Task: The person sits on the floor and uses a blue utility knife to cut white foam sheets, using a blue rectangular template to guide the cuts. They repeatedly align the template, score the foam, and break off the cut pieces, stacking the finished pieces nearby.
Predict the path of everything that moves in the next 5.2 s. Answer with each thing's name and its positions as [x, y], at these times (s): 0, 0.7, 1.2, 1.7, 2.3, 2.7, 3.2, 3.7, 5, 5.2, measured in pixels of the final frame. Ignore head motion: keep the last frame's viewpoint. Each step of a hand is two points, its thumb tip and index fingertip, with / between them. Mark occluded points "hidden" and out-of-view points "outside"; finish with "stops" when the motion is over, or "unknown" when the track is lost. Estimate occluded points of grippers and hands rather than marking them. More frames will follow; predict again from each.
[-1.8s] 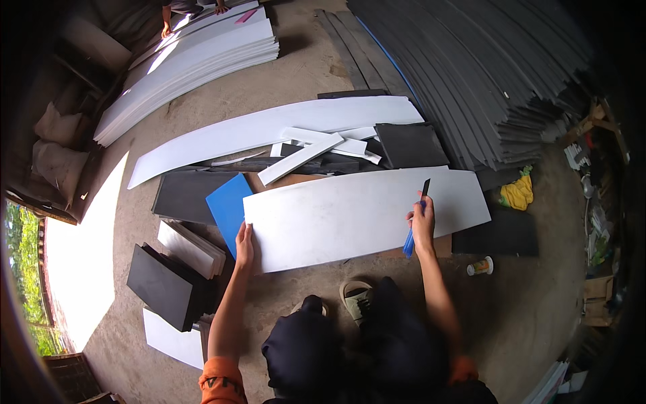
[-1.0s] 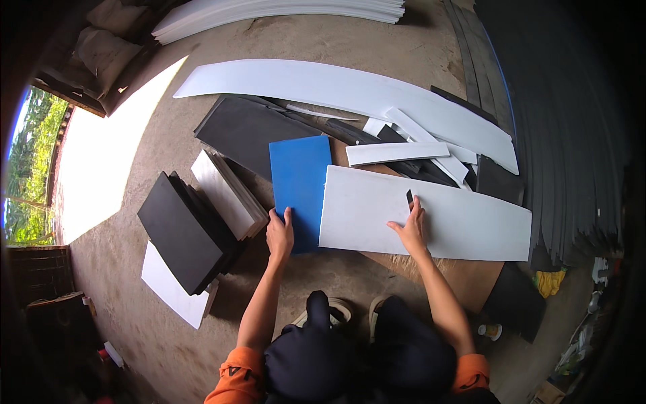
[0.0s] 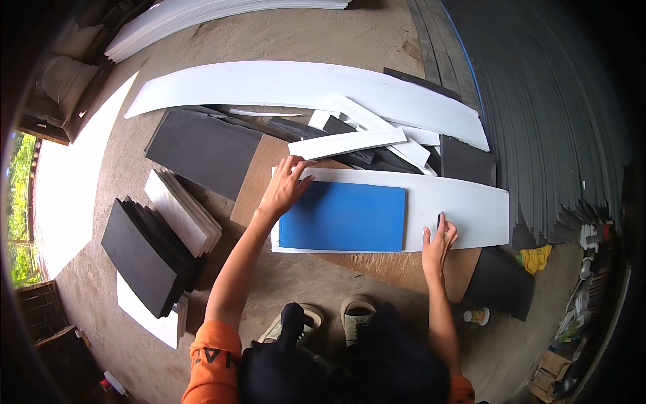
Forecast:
blue rectangular template: [342, 217] [326, 215] [328, 218] [330, 218] [334, 219] stops
blue utility knife: [439, 226] [440, 243] stops
left hand: [311, 177]/[311, 164] [280, 223]/[276, 202] [280, 226]/[277, 206] [279, 224]/[276, 204] [275, 221]/[273, 202] [275, 219]/[273, 201] [273, 218]/[271, 202] [285, 254]/[283, 205] [300, 216]/[272, 191] [304, 220]/[269, 193]
right hand: [425, 230]/[443, 214] [387, 222]/[406, 202] [388, 225]/[407, 205] [389, 224]/[404, 205] [389, 221]/[400, 204] [390, 222]/[400, 205] [389, 219]/[397, 205] [388, 219]/[396, 206] [390, 218]/[403, 208] [392, 219]/[405, 209]

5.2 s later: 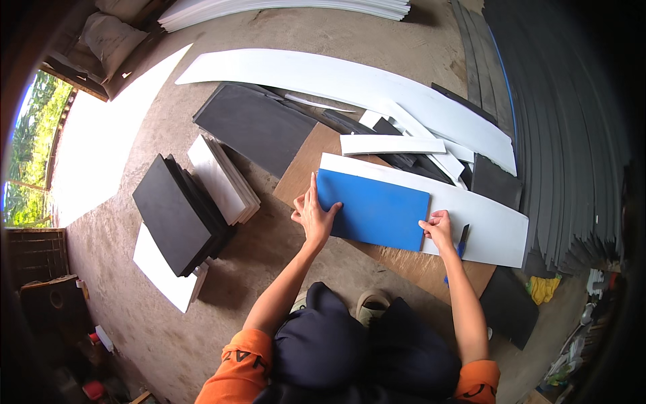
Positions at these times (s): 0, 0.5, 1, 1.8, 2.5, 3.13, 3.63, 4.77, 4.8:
blue rectangular template: [371, 209] [365, 203] [376, 207] [379, 210] [399, 227] [399, 227] [394, 207] hidden hidden
blue utility knife: [461, 246] [454, 256] [460, 256] [464, 231] [449, 249] [442, 245] [427, 207] [411, 260] [412, 260]
left hand: [341, 208]/[314, 176] [332, 212]/[314, 182] [333, 222]/[324, 190] [394, 215]/[397, 196] [459, 215]/[452, 213] [417, 215]/[415, 199] [408, 221]/[413, 196] unknown
right hand: [420, 222]/[432, 215] [456, 238]/[463, 231] [483, 254]/[485, 254] [467, 228]/[452, 249] [444, 251]/[435, 273] [435, 243]/[436, 238] [425, 207]/[428, 209] [407, 258]/[410, 259] [407, 259]/[410, 259]

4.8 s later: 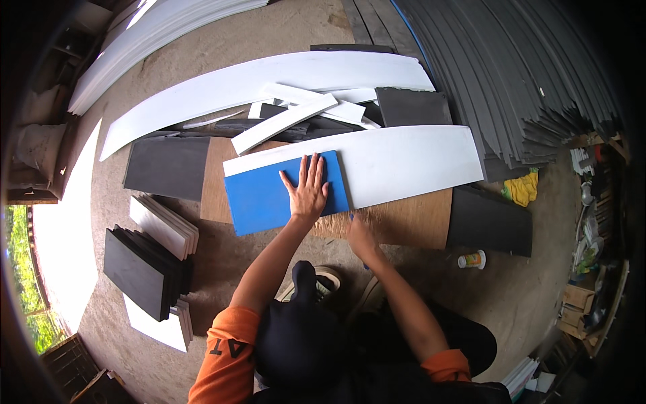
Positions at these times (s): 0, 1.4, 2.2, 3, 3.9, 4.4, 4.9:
blue rectangular template: hidden [283, 184] [289, 188] hidden [286, 191] [258, 156] [238, 112]
blue utility knife: [354, 220] [346, 167] [354, 222] [338, 149] [362, 233] [348, 178] [358, 181]
white foam sheet: [358, 170] [358, 170] [358, 170] [358, 170] [358, 170] [338, 175] [346, 172]
right hand: [349, 222]/[354, 220] [334, 146]/[341, 149] [349, 229]/[354, 227] [336, 150]/[341, 153] [354, 225]/[359, 231] [346, 167]/[351, 168] [356, 173]/[361, 168]

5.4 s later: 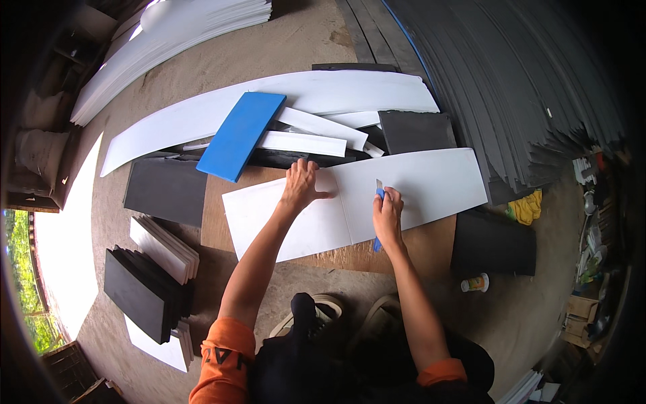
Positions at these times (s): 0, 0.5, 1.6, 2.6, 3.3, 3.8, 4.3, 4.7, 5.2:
blue utility knife: [380, 207] [408, 231] [405, 245] [371, 252] [365, 241] [363, 242] [358, 244] [351, 240] [366, 252]
white foam sheet: [354, 203] [376, 250] [371, 249] [362, 263] [367, 279] [372, 296] [370, 293] [384, 306] [307, 348]
left hand: [331, 197]/[316, 165] [353, 229]/[351, 195] [345, 217]/[353, 193] [347, 219]/[347, 195] [349, 228]/[349, 207] [348, 225]/[345, 214] [344, 226]/[341, 212] [347, 228]/[343, 221] [360, 247]/[367, 228]
right hand: [376, 198]/[381, 195] [409, 217]/[412, 207] [398, 256]/[402, 243] [365, 260]/[374, 253] [357, 249]/[369, 244] [356, 250]/[366, 246] [351, 253]/[362, 250] [345, 247]/[354, 246] [362, 255]/[371, 252]

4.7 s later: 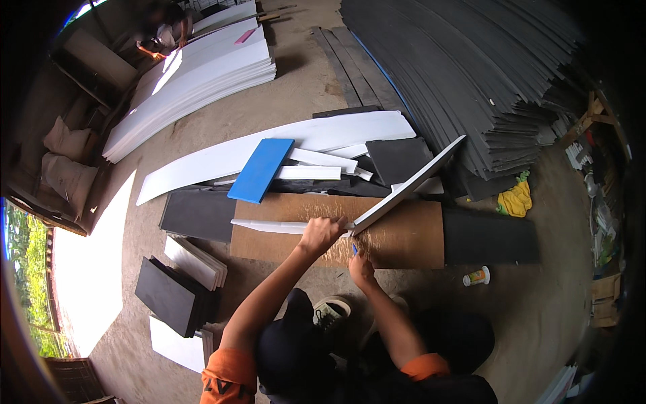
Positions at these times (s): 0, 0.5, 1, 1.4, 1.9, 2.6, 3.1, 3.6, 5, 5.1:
blue rectangular template: [260, 170] [260, 170] [260, 170] [260, 170] [260, 170] [260, 170] [276, 210] [294, 233] stops
blue utility knife: [355, 249] [368, 258] [416, 260] [434, 185] [381, 190] [353, 217] [380, 208] [376, 219] stops
white foam sheet: [347, 227] [294, 242] [364, 320] [415, 364] [289, 269] [245, 214] [253, 217] [253, 217] [238, 201] [239, 200]
left hand: [344, 227]/[341, 223] [355, 240]/[360, 227] [358, 216]/[361, 199] [368, 204]/[361, 186] [236, 204]/[227, 197] [263, 196]/[249, 198] [251, 252]/[240, 236] [265, 259]/[255, 247] [264, 248]/[258, 236] [264, 247]/[258, 238]
right hand: [350, 257]/[359, 255] [366, 261]/[374, 260] [409, 255]/[412, 264] [415, 206]/[426, 192] [363, 193]/[373, 190] [347, 225]/[353, 220] [382, 220]/[389, 211] [349, 227]/[354, 215] stops

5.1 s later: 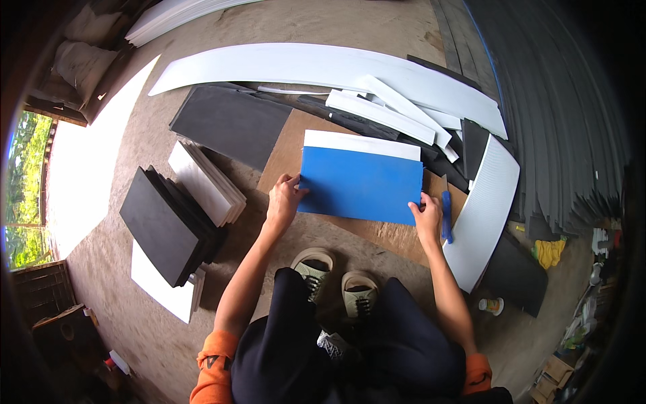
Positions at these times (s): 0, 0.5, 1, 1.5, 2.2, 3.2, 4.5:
blue rectangular template: [360, 186] [360, 184] [361, 186] [361, 186] [367, 187] hidden [327, 190]
blue utility knife: [446, 210] [446, 210] [446, 210] [446, 210] [446, 210] [446, 210] [420, 192]
white foam sheet: [362, 154] [367, 150] [368, 150] [366, 151] [369, 169] hidden [367, 181]
left hand: [305, 191]/[301, 176] [304, 191]/[299, 176] [304, 191]/[300, 177] [304, 191]/[299, 178] [302, 180]/[294, 162] unknown
right hand: [411, 204]/[421, 194] [412, 203]/[419, 192] [413, 205]/[419, 194] [412, 205]/[417, 198] [417, 206]/[426, 191] [529, 240]/[529, 211] [420, 186]/[414, 199]

